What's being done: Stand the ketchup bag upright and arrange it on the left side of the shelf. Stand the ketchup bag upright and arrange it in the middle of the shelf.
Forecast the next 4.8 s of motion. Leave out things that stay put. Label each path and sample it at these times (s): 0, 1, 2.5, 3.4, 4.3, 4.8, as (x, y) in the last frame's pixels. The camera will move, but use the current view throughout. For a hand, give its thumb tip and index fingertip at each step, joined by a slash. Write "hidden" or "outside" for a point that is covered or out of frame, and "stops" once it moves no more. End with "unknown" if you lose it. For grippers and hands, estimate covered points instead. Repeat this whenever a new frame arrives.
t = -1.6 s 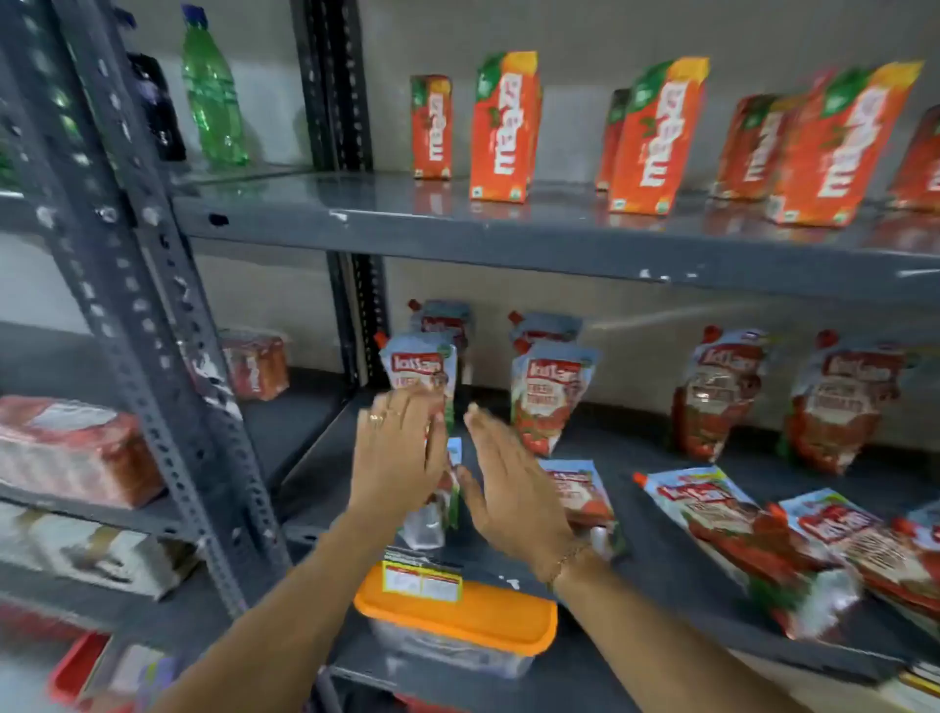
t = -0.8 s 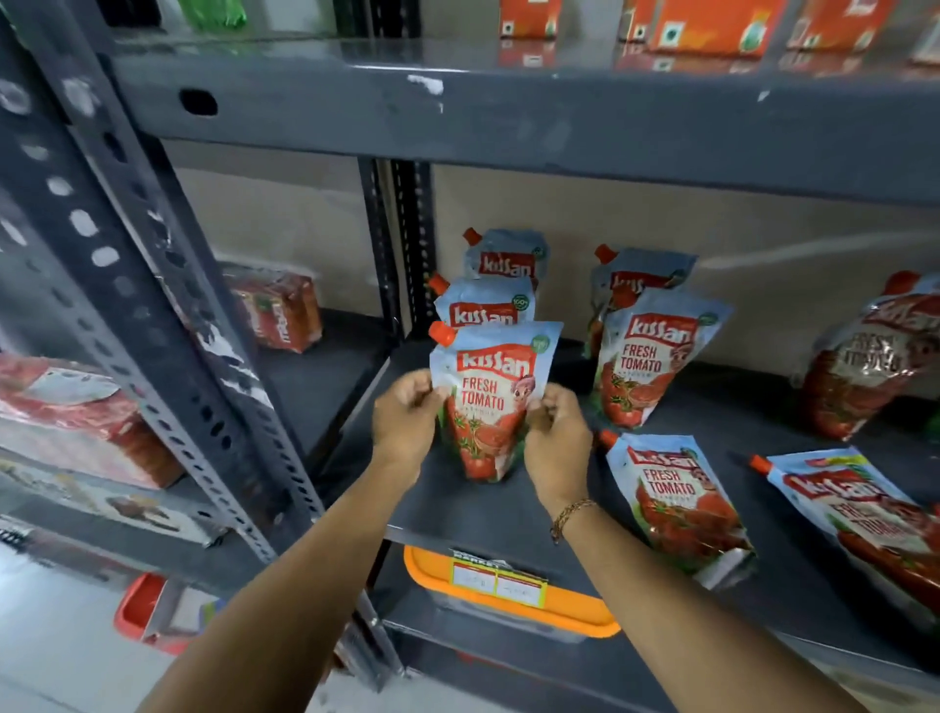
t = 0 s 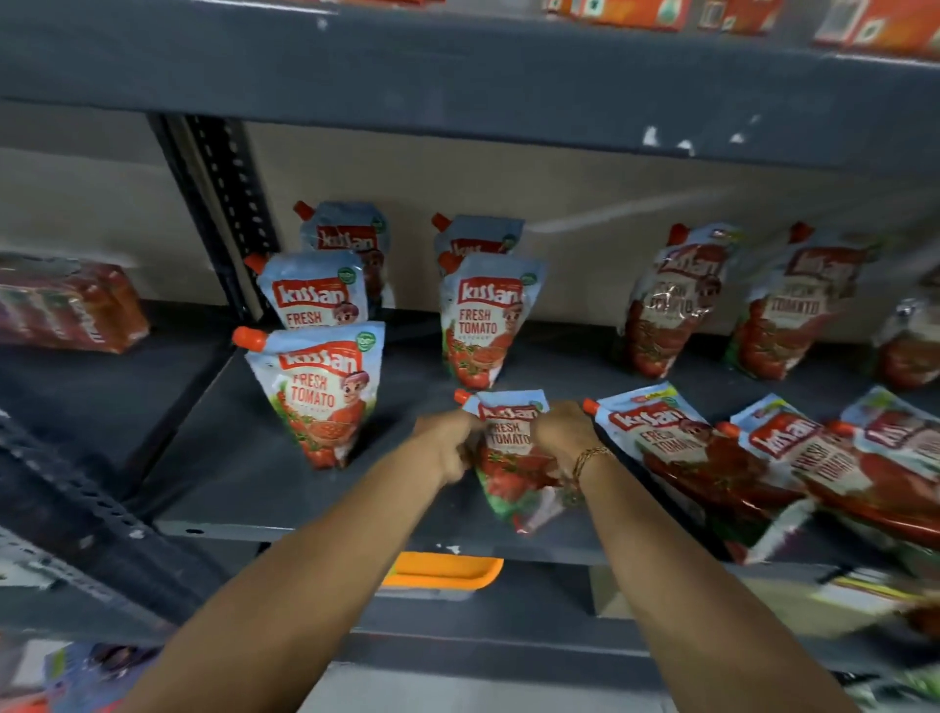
small Kissan ketchup pouch: (513, 456) (481, 390) stops
large Kissan ketchup pouch: (687, 463) (672, 465) (714, 389) stops
large Kissan ketchup pouch: (833, 473) (833, 473) (849, 466) (899, 406) stops
large Kissan ketchup pouch: (900, 434) (900, 434) (900, 434) outside outside outside
left hand: (487, 436)/(486, 425) (659, 447)/(661, 454) (805, 470)/(803, 460) (920, 479)/(916, 474) outside outside
right hand: (539, 424)/(536, 426) (730, 420)/(727, 412) (898, 434)/(887, 438) outside outside outside

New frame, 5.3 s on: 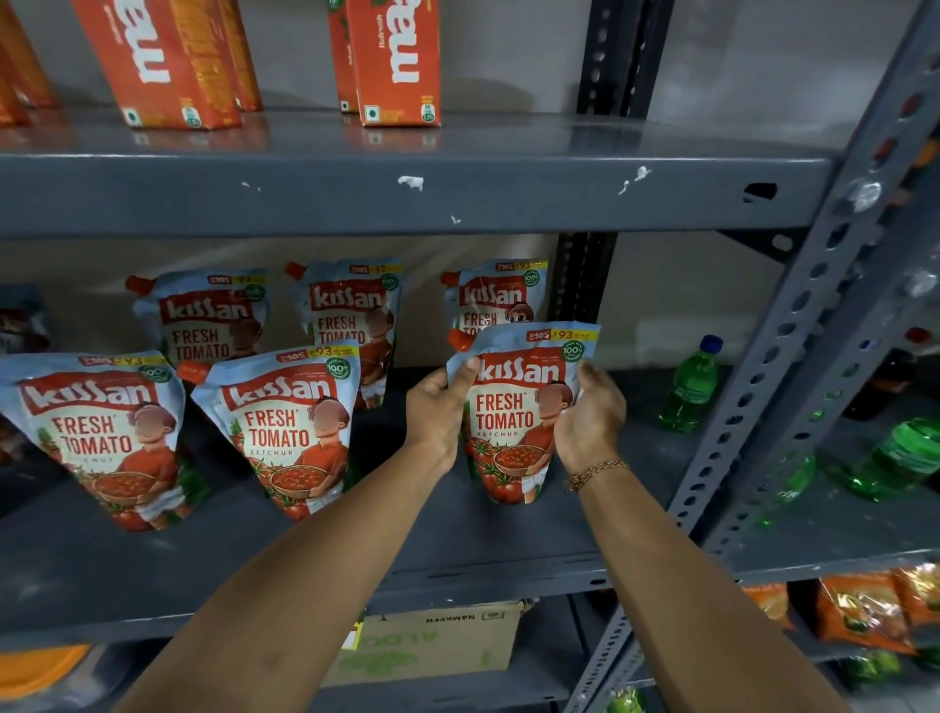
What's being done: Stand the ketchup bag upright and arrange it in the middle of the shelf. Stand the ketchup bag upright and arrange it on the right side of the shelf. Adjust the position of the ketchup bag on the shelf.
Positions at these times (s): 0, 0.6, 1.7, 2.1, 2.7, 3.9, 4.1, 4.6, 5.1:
large Kissan ketchup pouch: (103, 437) (103, 437) (103, 437) (103, 437) (112, 436) (151, 430) (150, 434) (153, 434) (158, 431)
large Kissan ketchup pouch: (286, 428) (288, 410) (359, 421) (358, 420) (388, 419) stops
left hand: (479, 362)/(484, 369) (259, 416)/(233, 434) (287, 363)/(294, 379) (308, 396)/(301, 385) (44, 396)/(25, 395) (88, 376)/(102, 374) (87, 377)/(101, 375) (105, 421)/(88, 399) outside
right hand: (574, 361)/(563, 359) (382, 417)/(381, 393) (411, 398)/(392, 395) (404, 396)/(400, 415) (170, 393)/(155, 389) (233, 369)/(209, 361) (231, 370)/(220, 362) (231, 428)/(225, 424) (10, 509)/outside

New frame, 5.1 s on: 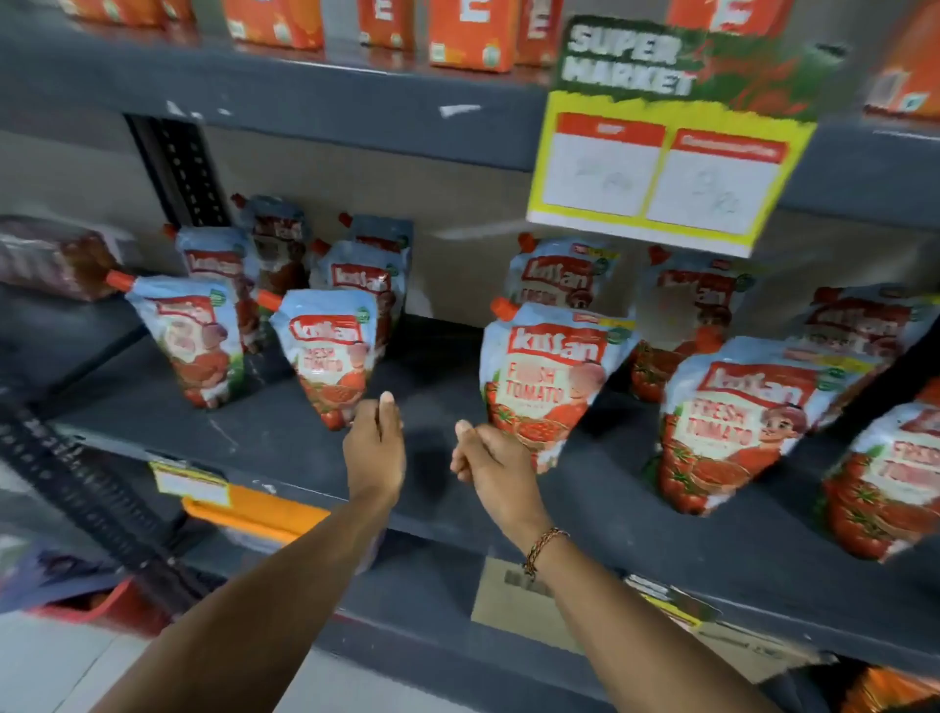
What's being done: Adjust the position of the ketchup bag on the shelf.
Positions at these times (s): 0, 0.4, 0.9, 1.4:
small Kissan ketchup pouch: (329, 353) (336, 355) (334, 350) (312, 344)
left hand: (383, 395)/(398, 418) (317, 347)/(306, 336) (318, 337)/(306, 330) (158, 321)/(153, 326)
right hand: (460, 423)/(457, 464) (363, 337)/(354, 340) (370, 334)/(353, 341) (213, 339)/(236, 327)

